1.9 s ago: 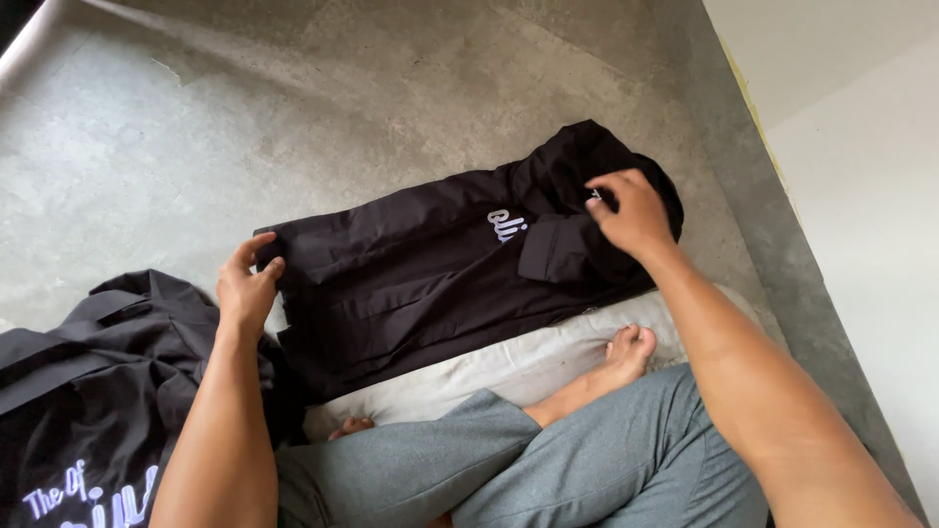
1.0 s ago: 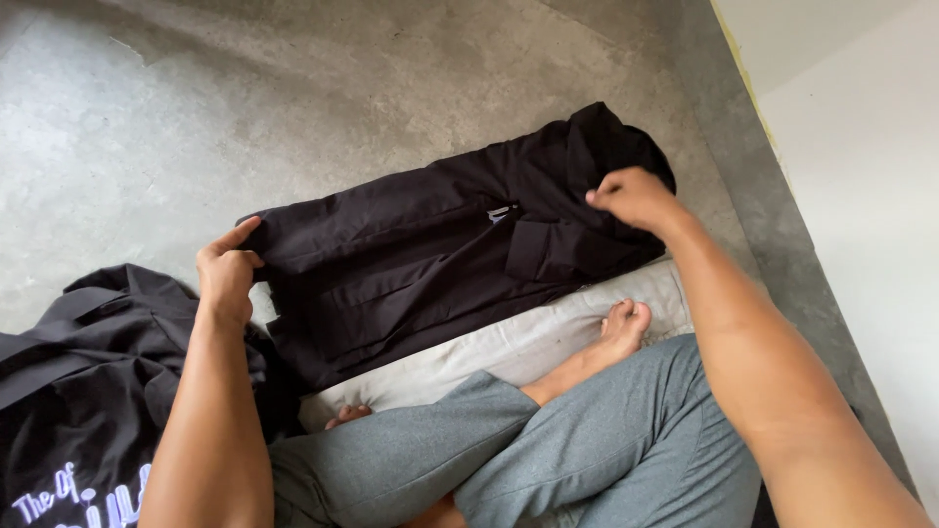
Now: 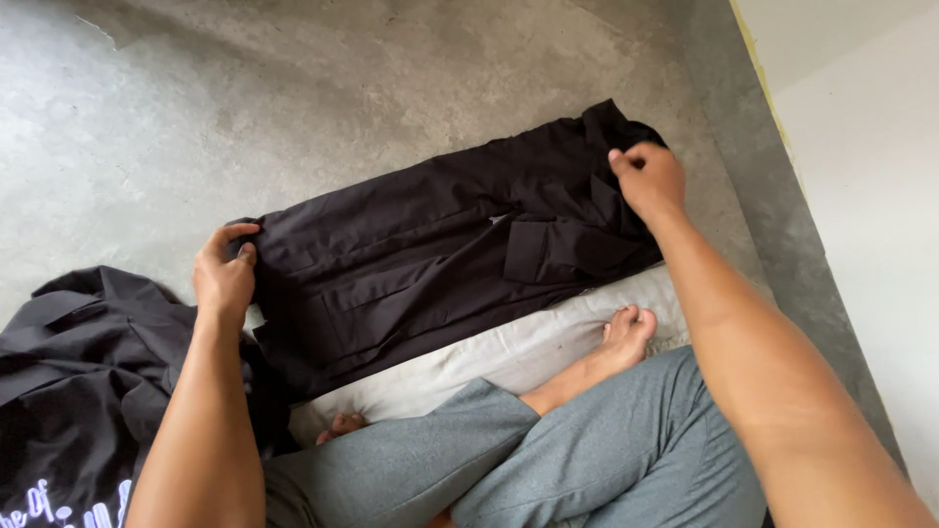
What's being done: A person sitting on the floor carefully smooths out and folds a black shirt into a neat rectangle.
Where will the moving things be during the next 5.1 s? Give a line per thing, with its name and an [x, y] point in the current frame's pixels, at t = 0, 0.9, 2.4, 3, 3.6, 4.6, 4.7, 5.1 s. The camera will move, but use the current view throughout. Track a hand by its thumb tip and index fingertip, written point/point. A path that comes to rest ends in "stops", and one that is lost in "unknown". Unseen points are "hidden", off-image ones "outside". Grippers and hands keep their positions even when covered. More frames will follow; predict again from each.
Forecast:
black shirt with white embroidery: [455, 252] [459, 235] [457, 253] [450, 268] [448, 281] [451, 277] [448, 280] [443, 276]
left hand: [251, 249]/[258, 228] [258, 236]/[262, 216] [259, 238]/[245, 221] [200, 234]/[168, 230] [217, 289]/[225, 261] [256, 306]/[216, 276] stops
right hand: [616, 152]/[626, 158] [617, 113]/[620, 100] [577, 163]/[591, 130] [633, 183]/[630, 179] [628, 233]/[615, 210] [525, 238]/[517, 219] [530, 232]/[512, 210] [516, 250]/[502, 235]

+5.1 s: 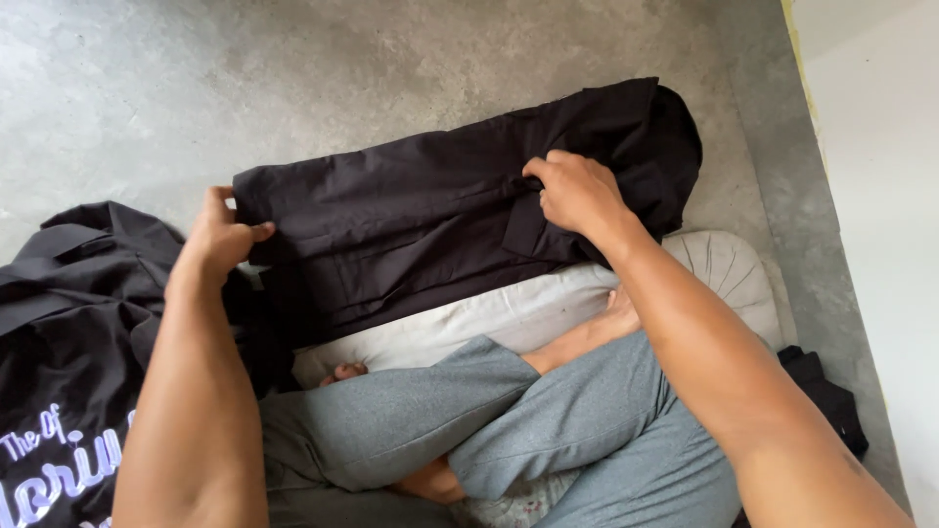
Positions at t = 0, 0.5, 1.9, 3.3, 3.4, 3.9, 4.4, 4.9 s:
left hand: [269, 222]/[234, 193] [274, 179]/[246, 150] [354, 180]/[303, 132] stops
right hand: [544, 192]/[531, 176] [529, 146]/[534, 106] [511, 153]/[522, 77] [512, 135]/[544, 96] [522, 128]/[547, 97] [571, 118]/[615, 91] [605, 101]/[642, 84] [655, 90]/[670, 73]

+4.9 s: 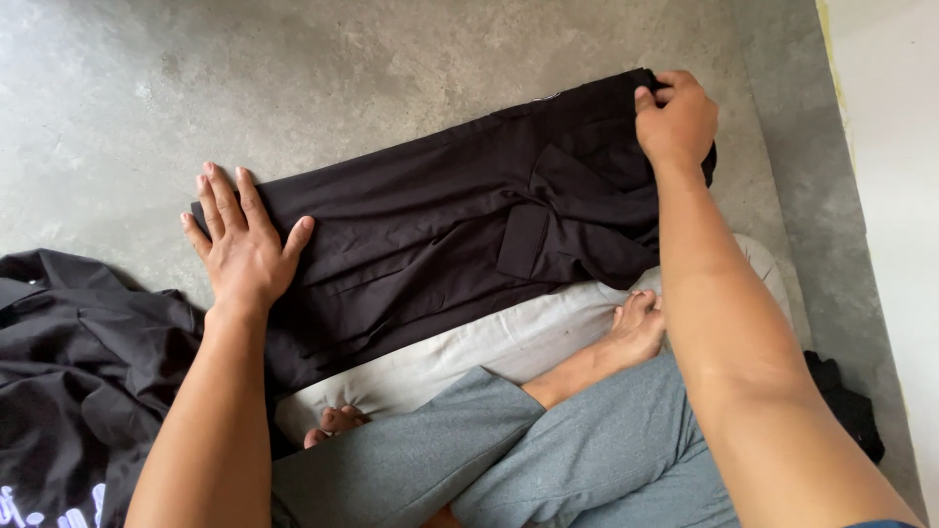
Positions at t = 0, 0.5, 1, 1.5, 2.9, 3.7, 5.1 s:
black shirt with white embroidery: [455, 233] [453, 232] [451, 233] [448, 232] [446, 235] [477, 245] [461, 254]
left hand: [305, 218]/[236, 173] [302, 218]/[232, 172] [303, 218]/[232, 174] [302, 217]/[232, 173] [295, 214]/[237, 170] [455, 368]/[460, 292] [254, 283]/[215, 263]
right hand: [645, 93]/[662, 73] [644, 106]/[650, 61] [640, 80]/[645, 59] [599, 88]/[637, 57] [521, 88]/[509, 83] [550, 260]/[566, 226] [545, 202]/[555, 152]

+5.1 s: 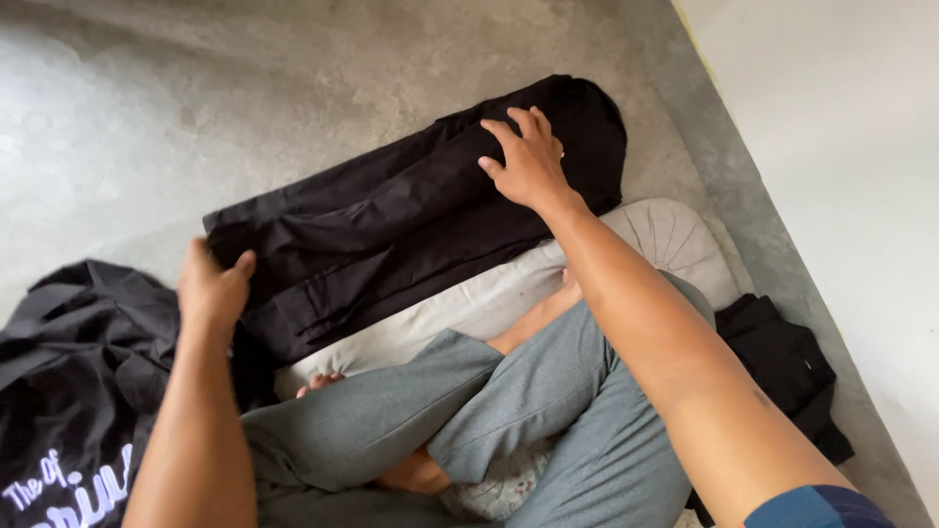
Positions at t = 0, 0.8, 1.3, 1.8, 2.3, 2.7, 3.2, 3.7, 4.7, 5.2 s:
black shirt with white embroidery: [421, 217] [423, 214] [420, 212] [418, 213] [419, 214] [424, 212] [425, 209] [421, 212] [425, 210] [449, 195]
left hand: [257, 253]/[226, 240] [247, 238]/[213, 217] [259, 239]/[210, 206] [304, 229]/[255, 208] [305, 229]/[255, 212] [307, 232]/[255, 214] [311, 233]/[255, 213] [308, 236]/[253, 211] [311, 239]/[254, 211] [297, 231]/[248, 224]
right hand: [483, 166]/[486, 127] [529, 120]/[541, 103] [461, 134]/[483, 84] [435, 165]/[451, 118] [478, 123]/[507, 86] [419, 188]/[425, 146] [421, 162]/[426, 117] [423, 165]/[425, 123] [394, 203]/[387, 170] [431, 242]/[433, 190]

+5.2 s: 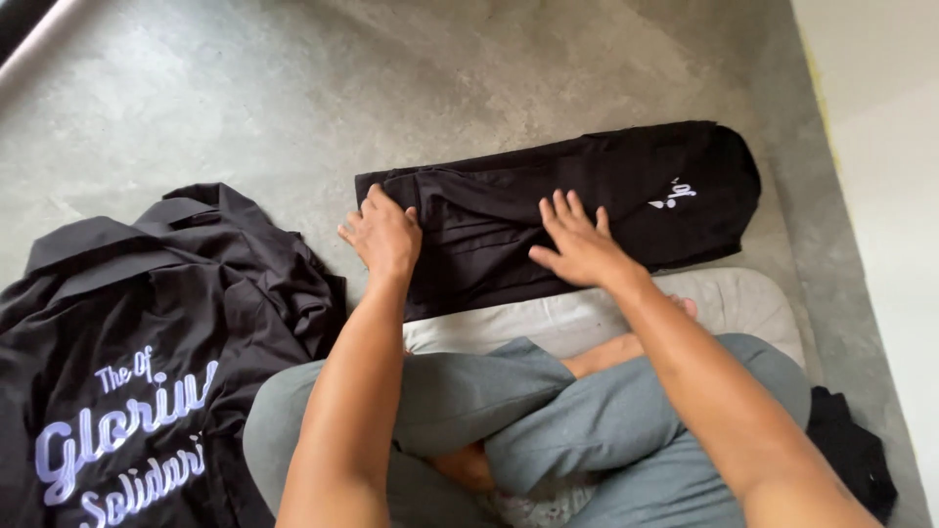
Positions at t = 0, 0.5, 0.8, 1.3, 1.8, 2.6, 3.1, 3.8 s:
black shirt with white embroidery: [558, 217] [558, 227] [548, 226] [550, 225] [550, 225] [559, 220] [573, 217] [582, 216]
left hand: [410, 215]/[372, 197] [391, 217]/[383, 219] [382, 236]/[371, 235] [404, 240]/[357, 233] [416, 245]/[381, 231] [418, 243]/[409, 205] [469, 224]/[450, 205] [471, 249]/[471, 222]
right hand: [531, 254]/[542, 209] [509, 259]/[522, 213] [502, 236]/[508, 199] [478, 252]/[484, 210] [474, 272]/[471, 224] [460, 266]/[455, 216] [473, 234]/[472, 220] [487, 228]/[490, 213]

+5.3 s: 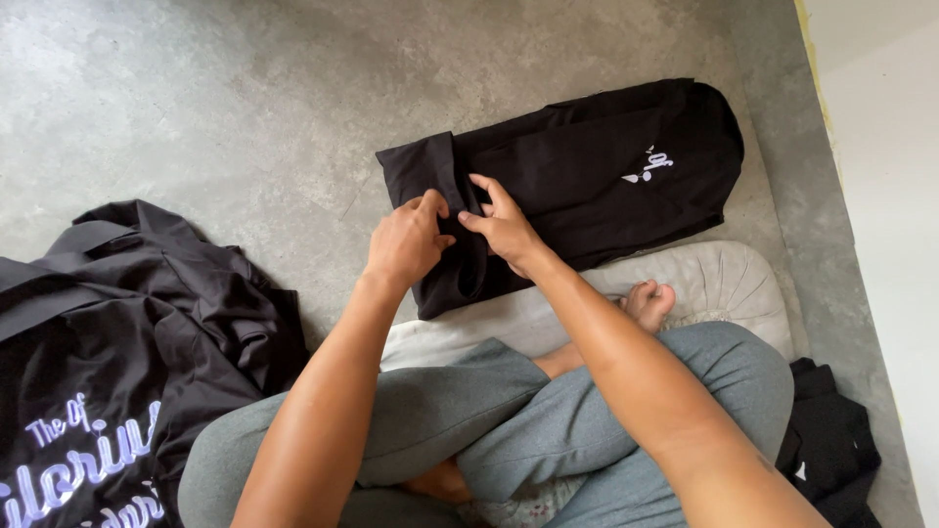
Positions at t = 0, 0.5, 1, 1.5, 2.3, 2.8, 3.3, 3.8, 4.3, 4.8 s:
left hand: [445, 240]/[437, 217] [435, 243]/[434, 212] [429, 236]/[429, 211] [432, 236]/[427, 228] [409, 222]/[401, 211] [412, 226]/[402, 218] [425, 238]/[426, 230] [429, 232]/[428, 226] [446, 233]/[445, 200] [447, 236]/[459, 199]
right hand: [464, 216]/[473, 179] [463, 242]/[476, 176] [463, 234]/[476, 179] [460, 249]/[473, 178] [459, 239]/[475, 171] [444, 260]/[443, 244] [449, 234]/[451, 226] [477, 203]/[451, 224] [468, 232]/[477, 187] [437, 301]/[441, 242]

